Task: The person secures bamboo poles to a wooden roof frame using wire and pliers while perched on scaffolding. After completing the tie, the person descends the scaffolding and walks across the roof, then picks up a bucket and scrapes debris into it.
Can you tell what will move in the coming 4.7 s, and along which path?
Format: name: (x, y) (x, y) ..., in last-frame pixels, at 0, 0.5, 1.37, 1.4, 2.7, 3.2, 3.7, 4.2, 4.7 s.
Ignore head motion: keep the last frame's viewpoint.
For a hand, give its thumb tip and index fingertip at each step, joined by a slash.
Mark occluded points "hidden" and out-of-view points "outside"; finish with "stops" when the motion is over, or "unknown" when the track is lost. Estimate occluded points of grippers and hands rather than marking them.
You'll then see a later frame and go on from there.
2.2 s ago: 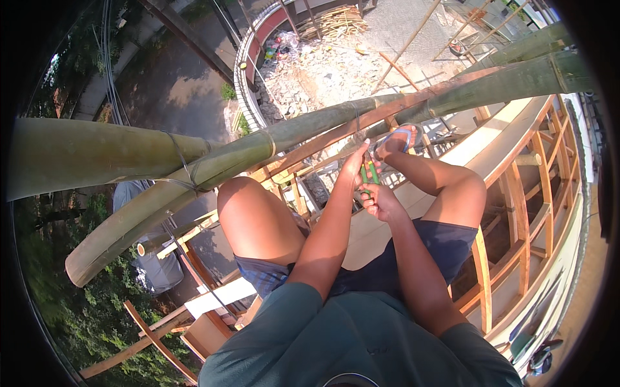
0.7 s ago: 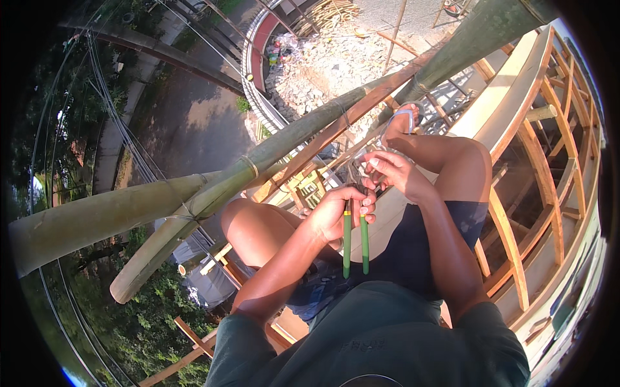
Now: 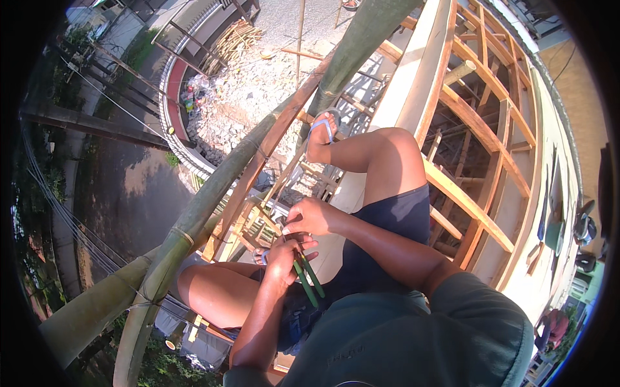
green-handled pliers: (300, 265) (296, 251) (281, 259) (280, 259) (261, 254) (268, 263) (265, 267) (259, 269) (249, 266)
left hand: (299, 245)/(302, 232) (295, 240)/(298, 218) (271, 244)/(271, 222) (269, 243)/(270, 222) (238, 230)/(241, 226) (245, 239)/(248, 233) (240, 242)/(242, 236) (239, 240)/(247, 237) (241, 239)/(235, 232)
right hand: (288, 230)/(291, 224) (301, 224)/(300, 221) (448, 128)/(448, 129) (421, 119)/(418, 119) unknown

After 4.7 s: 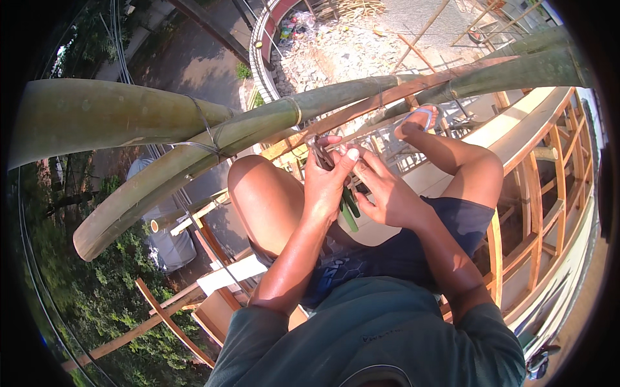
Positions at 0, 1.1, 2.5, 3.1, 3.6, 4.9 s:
green-handled pliers: (335, 182) (406, 154) (398, 144) (390, 150) (390, 157) (411, 148)
left hand: (351, 150)/(339, 143) (64, 165)/(58, 148) (106, 264)/(100, 200) (111, 238)/(111, 183) (165, 186)/(178, 149) (535, 288)/(539, 258)
right hand: (361, 196)/(348, 149) (397, 148)/(390, 150) (386, 150)/(383, 151) (383, 157)/(383, 153) (380, 159)/(383, 153) (409, 136)/(399, 146)

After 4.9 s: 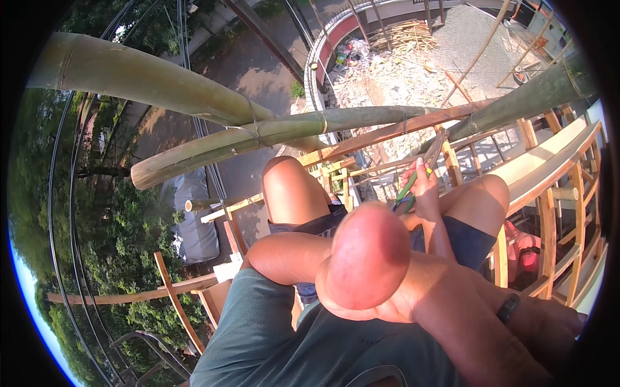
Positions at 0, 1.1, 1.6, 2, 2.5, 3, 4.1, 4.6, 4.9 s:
green-handled pliers: (421, 170) (526, 195) (588, 114) hidden hidden hidden hidden hidden (529, 268)
right hand: (420, 160)/(411, 168) (528, 181)/(525, 162) unknown

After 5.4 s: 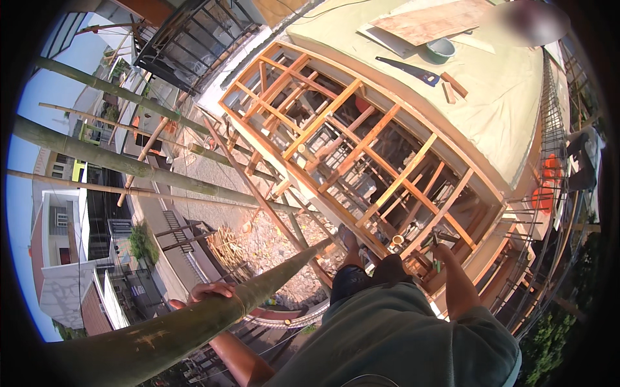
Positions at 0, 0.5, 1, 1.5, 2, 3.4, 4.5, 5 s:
green-handled pliers: (436, 252) (419, 237) (439, 268) (438, 223) (356, 163) (466, 199) (557, 159) (561, 140)
left hand: (186, 309)/(212, 287) (204, 280)/(237, 298) (75, 337)/(79, 312) unknown
right hand: (430, 244)/(432, 252) (413, 234)/(416, 243) (435, 260)/(436, 268) (431, 222)/(435, 225) (345, 160)/(354, 165) (463, 188)/(464, 198) (553, 154)/(551, 162) (556, 134)/(558, 145)

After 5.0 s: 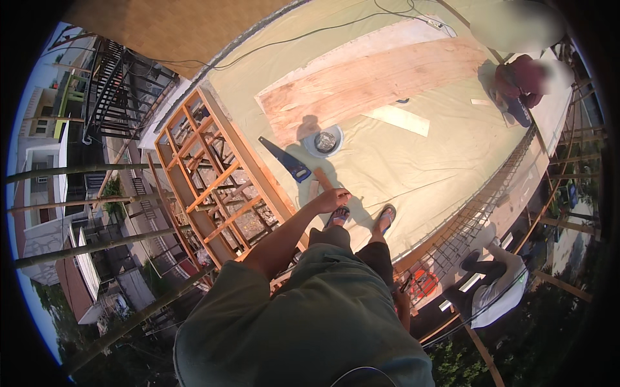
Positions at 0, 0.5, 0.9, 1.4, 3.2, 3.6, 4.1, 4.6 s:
green-handled pliers: (401, 294) (450, 228) (427, 224) (406, 267) (507, 124) (516, 98) (522, 72) hidden
left hand: (348, 199)/(348, 198) (294, 251)/(291, 251) (291, 218)/(294, 219) (294, 174)/(295, 175) (448, 32)/(445, 34) (444, 49)/(439, 53) (467, 13)/(464, 16) (471, 10)/(469, 13)
right hand: (395, 287)/(396, 294) (445, 223)/(443, 229) (422, 221)/(423, 229) (402, 262)/(401, 270) (506, 121)/(506, 127) (514, 94)/(514, 100) (520, 69)/(519, 73) (522, 74)/(522, 78)

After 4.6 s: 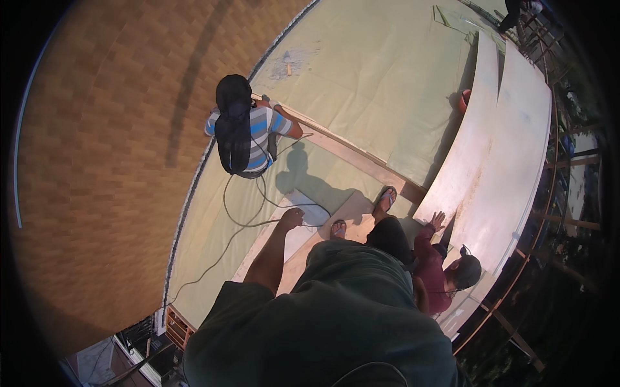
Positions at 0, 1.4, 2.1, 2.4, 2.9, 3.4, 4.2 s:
green-handled pliers: hidden (470, 115) (483, 89) (478, 64) (468, 30) outside hidden
left hand: (303, 212)/(304, 215) (402, 40)/(403, 47) (390, 45)/(387, 49) (397, 18)/(394, 21) outside outside outside
right hand: (409, 279)/(408, 282) (470, 117)/(468, 120) (482, 89)/(481, 92) (477, 65)/(478, 70) (465, 26)/(467, 33) outside/(472, 0) outside

